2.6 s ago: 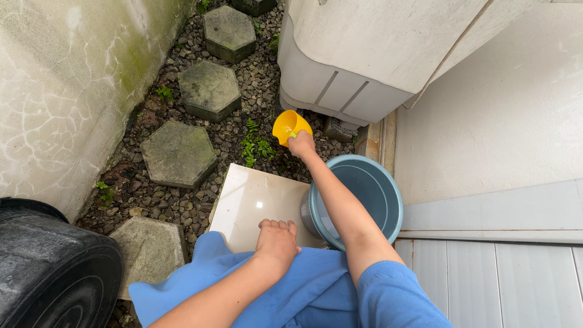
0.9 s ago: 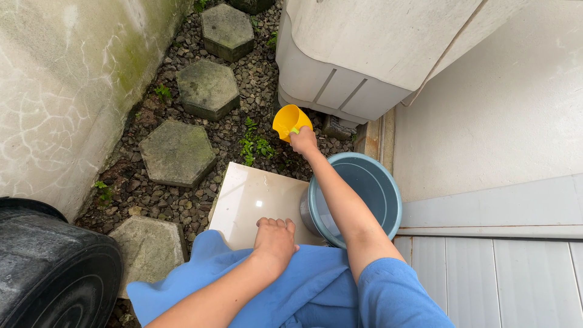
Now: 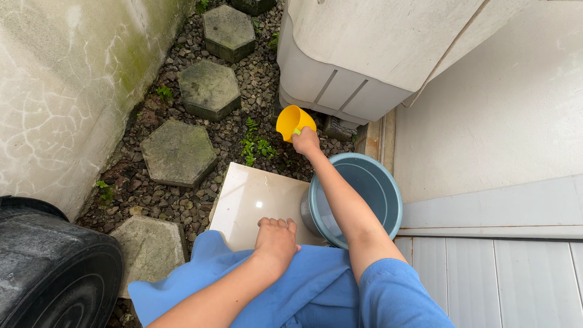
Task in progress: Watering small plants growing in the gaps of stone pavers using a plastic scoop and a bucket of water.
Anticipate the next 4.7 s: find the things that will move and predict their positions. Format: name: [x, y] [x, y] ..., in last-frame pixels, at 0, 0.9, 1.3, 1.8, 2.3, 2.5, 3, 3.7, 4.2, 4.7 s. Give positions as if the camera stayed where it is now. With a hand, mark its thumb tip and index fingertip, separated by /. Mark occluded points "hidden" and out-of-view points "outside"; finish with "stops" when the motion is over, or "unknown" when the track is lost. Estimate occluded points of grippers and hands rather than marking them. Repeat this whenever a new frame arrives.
yellow plastic scoop: [295, 123] [288, 121] [280, 130] [272, 139] [271, 137] [270, 137] [268, 134] [275, 118] [281, 114] [286, 118]
right hand: [293, 134]/[298, 136] [287, 135]/[292, 136] [279, 143]/[285, 144] [271, 151]/[278, 153] [271, 150]/[276, 152] [269, 151]/[275, 152] [268, 149]/[273, 149] [275, 139]/[278, 136] [281, 136]/[284, 133] [285, 139]/[288, 135]

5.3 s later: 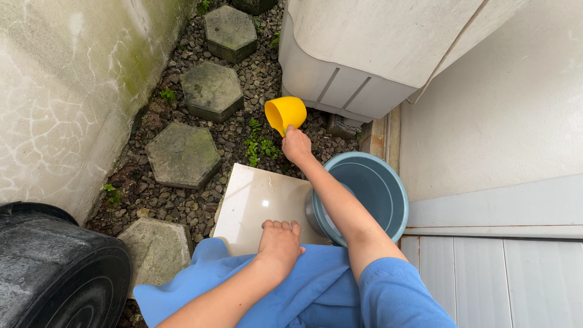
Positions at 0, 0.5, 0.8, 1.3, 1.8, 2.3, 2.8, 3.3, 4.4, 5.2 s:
yellow plastic scoop: [286, 114] [279, 94] [276, 90] [342, 138] [413, 162] [331, 135] [241, 142] [231, 144] [227, 145] [238, 138]
blue plastic bucket: [359, 200] [359, 200] [359, 200] [359, 200] [347, 200] [250, 108] [169, 79] [158, 83] [181, 69] [174, 69]
left hand: [302, 246]/[292, 222] [302, 247]/[291, 222] [302, 246]/[290, 221] [326, 190]/[306, 194] [316, 217]/[303, 204] [213, 148]/[188, 115] [148, 137]/[108, 107] [146, 137]/[104, 106] [167, 139]/[139, 93] [159, 140]/[128, 93]
right hand: [287, 138]/[289, 133] [284, 130]/[286, 112] [297, 131]/[290, 110] [355, 169]/[358, 161] [418, 195]/[418, 190] [338, 154]/[337, 155] [249, 150]/[249, 152] [243, 151]/[242, 153] [240, 150]/[240, 153] [251, 144]/[250, 148]

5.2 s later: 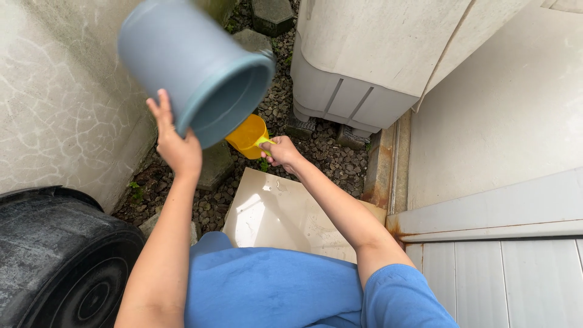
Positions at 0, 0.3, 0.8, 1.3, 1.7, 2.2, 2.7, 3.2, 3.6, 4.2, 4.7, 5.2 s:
yellow plastic scoop: [250, 138] [266, 131] [319, 85] [352, 103] [341, 111] [314, 119] [306, 133] [307, 136] [303, 132] stops
blue plastic bucket: [196, 71] [172, 102] [276, 151] [359, 213] [373, 226] stops
left hand: [181, 132]/[159, 90] [163, 141]/[126, 122] [251, 170]/[236, 158] [328, 217]/[314, 200] [346, 219]/[325, 215] [282, 165]/[273, 157] [234, 169]/[227, 160] stops
right hand: [261, 143]/[261, 147] [279, 138]/[277, 142] [330, 102]/[324, 105] [346, 118]/[342, 118] [340, 122]/[342, 124] [318, 131]/[317, 131] [311, 146]/[310, 145] [310, 150]/[310, 149] [306, 146]/[306, 145] stops

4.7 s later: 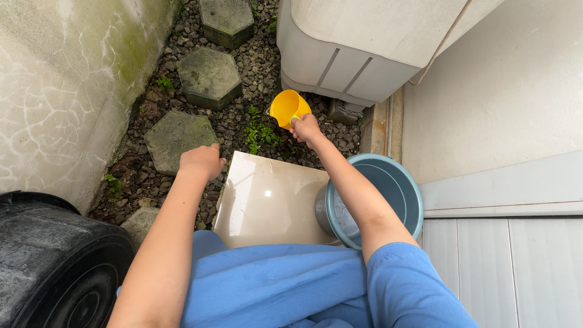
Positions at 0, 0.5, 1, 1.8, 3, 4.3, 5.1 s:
yellow plastic scoop: [290, 109] [293, 110] [295, 109] [303, 121] [287, 122] [274, 131] [272, 130]
right hand: [294, 125]/[293, 123] [296, 125]/[296, 124] [299, 125]/[299, 124] [306, 135]/[304, 134] [292, 136]/[291, 136] [280, 142]/[279, 144] [278, 141]/[277, 144]

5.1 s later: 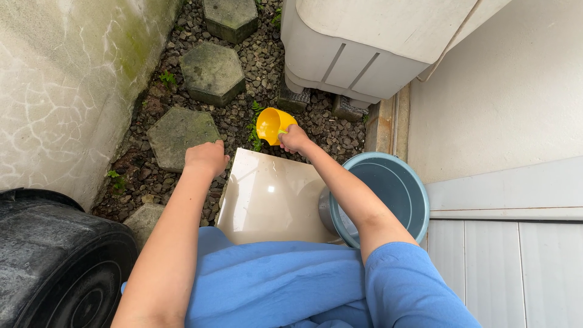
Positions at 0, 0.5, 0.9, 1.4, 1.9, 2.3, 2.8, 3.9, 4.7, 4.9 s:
yellow plastic scoop: [276, 126] [277, 118] [273, 117] [275, 111] [280, 107] [283, 104] [289, 102] [295, 107] [301, 117] [301, 117]
right hand: [282, 137]/[281, 140] [281, 130]/[280, 132] [278, 128]/[277, 130] [279, 124]/[278, 125] [283, 121]/[283, 121] [287, 118]/[286, 119] [292, 117]/[291, 117] [298, 120]/[298, 121] [303, 130]/[303, 130] [303, 129]/[303, 131]

